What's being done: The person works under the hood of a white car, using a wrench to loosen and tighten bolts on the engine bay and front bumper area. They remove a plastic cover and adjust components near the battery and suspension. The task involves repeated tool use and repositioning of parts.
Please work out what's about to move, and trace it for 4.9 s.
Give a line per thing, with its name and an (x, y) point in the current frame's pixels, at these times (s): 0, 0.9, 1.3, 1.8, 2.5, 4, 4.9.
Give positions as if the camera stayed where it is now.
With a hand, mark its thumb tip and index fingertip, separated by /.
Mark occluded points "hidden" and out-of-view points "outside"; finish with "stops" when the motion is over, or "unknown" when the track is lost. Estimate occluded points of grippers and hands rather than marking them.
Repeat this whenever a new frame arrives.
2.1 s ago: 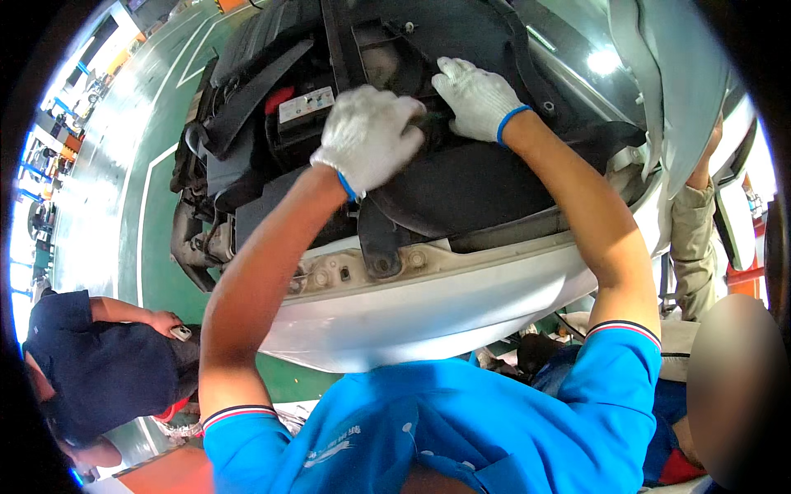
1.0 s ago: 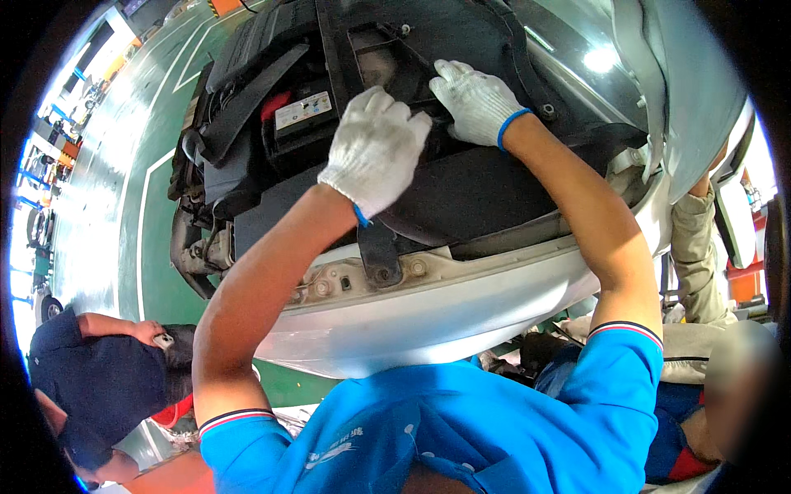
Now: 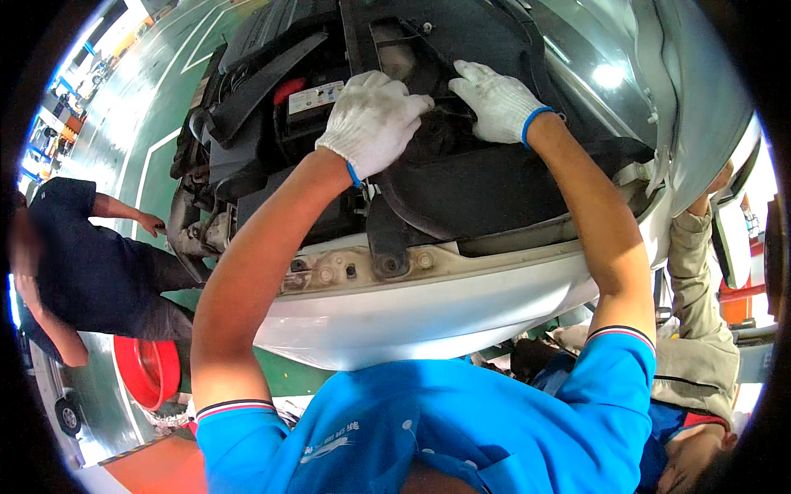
green-handled ratchet wrench with socket: (440, 109) (447, 109) (444, 108) hidden hidden (457, 104) (468, 108)
left hand: (412, 118)/(424, 103) (424, 126)/(429, 108) (418, 124)/(424, 115) (452, 146)/(449, 131) (462, 147)/(453, 126) (450, 138)/(443, 122) (468, 149)/(451, 126)
right hand: (480, 117)/(457, 80) (477, 111)/(463, 85) (474, 120)/(458, 84) (477, 118)/(461, 83) (480, 107)/(467, 82) (483, 114)/(461, 77) (473, 101)/(463, 75)

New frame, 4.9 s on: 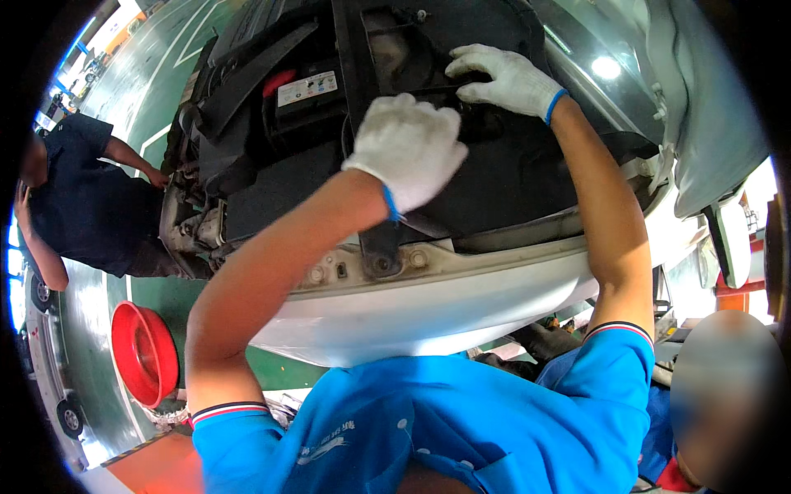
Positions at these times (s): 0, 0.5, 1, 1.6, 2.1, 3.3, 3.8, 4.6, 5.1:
green-handled ratchet wrench with socket: (456, 105) (437, 101) (447, 108) (463, 111) (440, 101) (454, 119) (447, 110) stops
left hand: (456, 149)/(439, 124) (405, 109)/(424, 90) (425, 131)/(425, 111) (468, 150)/(449, 126) (408, 109)/(421, 90) (435, 150)/(433, 116) (411, 134)/(432, 108) (414, 127)/(427, 106) (458, 151)/(449, 123)

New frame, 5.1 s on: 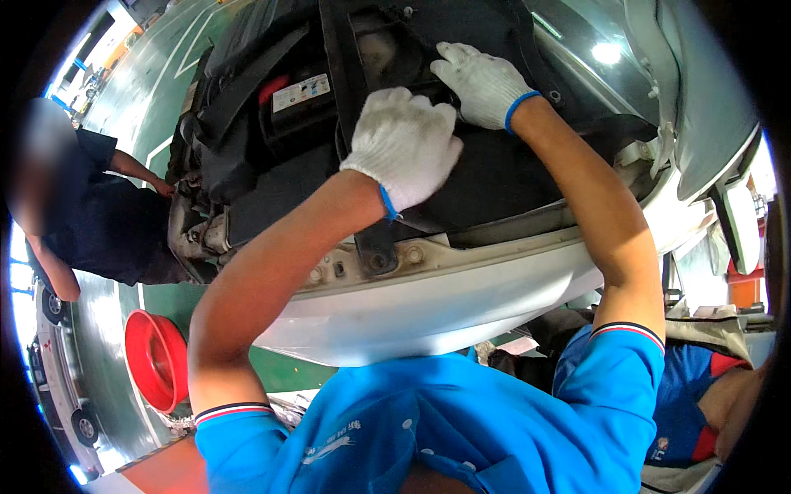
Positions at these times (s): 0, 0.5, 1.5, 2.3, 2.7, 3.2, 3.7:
green-handled ratchet wrench with socket: (435, 103) (434, 101) hidden (437, 107) (425, 93) (435, 103) (449, 111)
left hand: (449, 143)/(439, 116) (412, 120)/(413, 97) (427, 132)/(423, 109) (412, 130)/(421, 108) (404, 110)/(408, 87) (408, 118)/(412, 107) (437, 134)/(433, 108)

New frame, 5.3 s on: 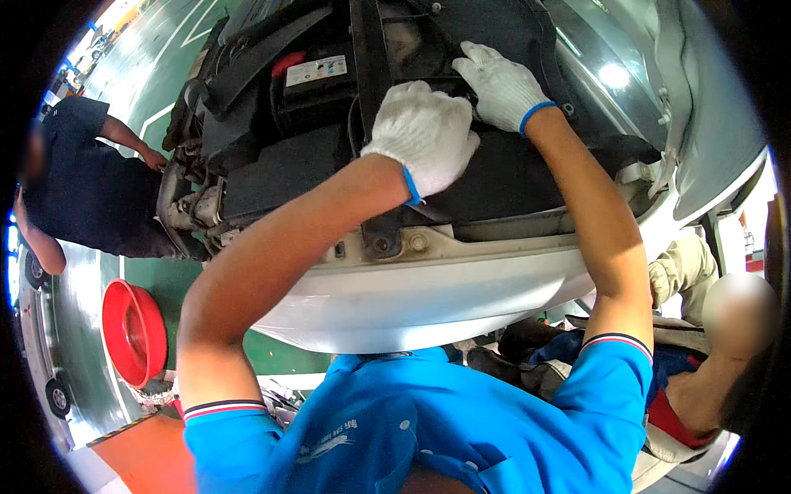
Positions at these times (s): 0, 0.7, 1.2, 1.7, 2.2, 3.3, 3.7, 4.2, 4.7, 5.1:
green-handled ratchet wrench with socket: hidden hidden (448, 93) (443, 96) hidden (461, 93) (443, 92) (357, 85) (314, 131) (316, 135)
left hand: (458, 134)/(446, 113) (456, 135)/(443, 113) (423, 106)/(429, 83) (416, 102)/(426, 95) (450, 126)/(439, 118) (453, 101)/(431, 99) (437, 100)/(417, 94) (330, 98)/(331, 107) (285, 145)/(306, 159) (288, 153)/(311, 158)
right hand: (477, 91)/(461, 62) (477, 89)/(464, 64) (474, 92)/(463, 62) (475, 95)/(460, 60) (475, 91)/(462, 62) (507, 91)/(511, 52) (499, 99)/(502, 62) (487, 93)/(488, 56) (410, 196)/(411, 132) (386, 197)/(386, 124)

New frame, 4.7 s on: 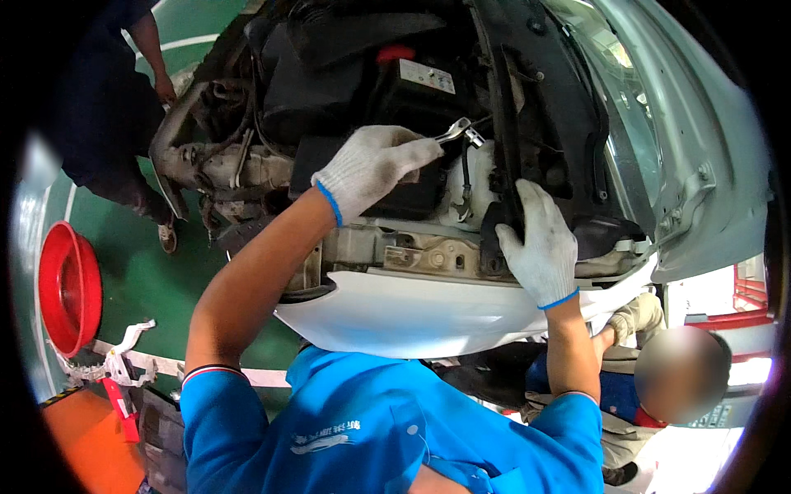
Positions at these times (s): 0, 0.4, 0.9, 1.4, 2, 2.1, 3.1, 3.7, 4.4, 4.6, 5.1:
green-handled ratchet wrench with socket: (440, 138) (440, 143) (462, 160) (495, 148) (493, 140) (493, 139) (417, 78) (417, 78) (417, 78) (442, 80) (478, 108)
left hand: (438, 145)/(422, 160) (437, 154)/(424, 161) (449, 164)/(440, 159) (482, 145)/(468, 139) (487, 142)/(475, 137) (481, 143)/(468, 137) (488, 148)/(488, 144) (504, 154)/(502, 150) (493, 145)/(495, 136) (433, 83)/(427, 74) (457, 114)/(445, 109)
right hand: (503, 229)/(527, 182) (480, 222)/(512, 167) (515, 213)/(518, 145) (519, 217)/(520, 146) (512, 219)/(516, 149) (508, 222)/(516, 151) (507, 227)/(515, 157) (504, 223)/(511, 157) (502, 220)/(509, 154) (501, 219)/(509, 155) (509, 226)/(516, 154)

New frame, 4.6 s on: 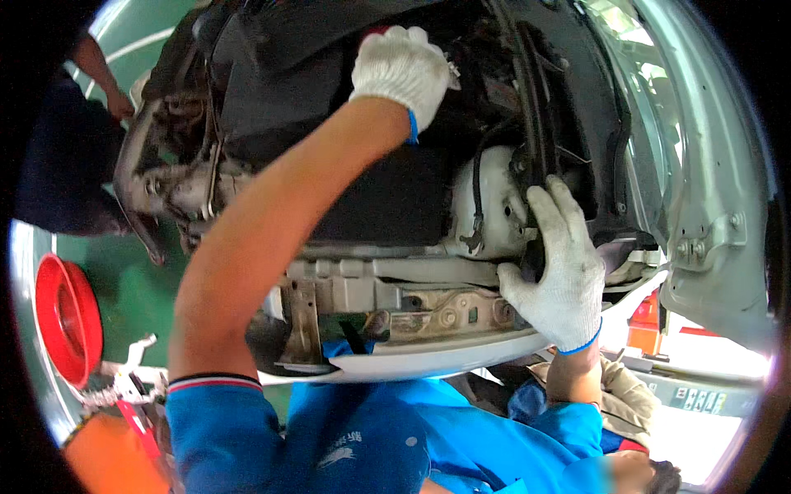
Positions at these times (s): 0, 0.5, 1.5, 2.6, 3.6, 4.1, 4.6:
green-handled ratchet wrench with socket: (447, 72) (496, 114) hidden (519, 144) hidden hidden (513, 148)
left hand: (437, 77)/(429, 66) (470, 125)/(455, 116) (508, 184)/(508, 170) (493, 139)/(518, 133) (510, 171)/(513, 165) (516, 179)/(506, 161) (516, 168)/(514, 146)
right hand: (522, 264)/(539, 193) (530, 271)/(549, 192) (541, 274)/(561, 188) (552, 274)/(569, 191) (550, 274)/(580, 190) (539, 271)/(570, 194) (540, 275)/(568, 194)

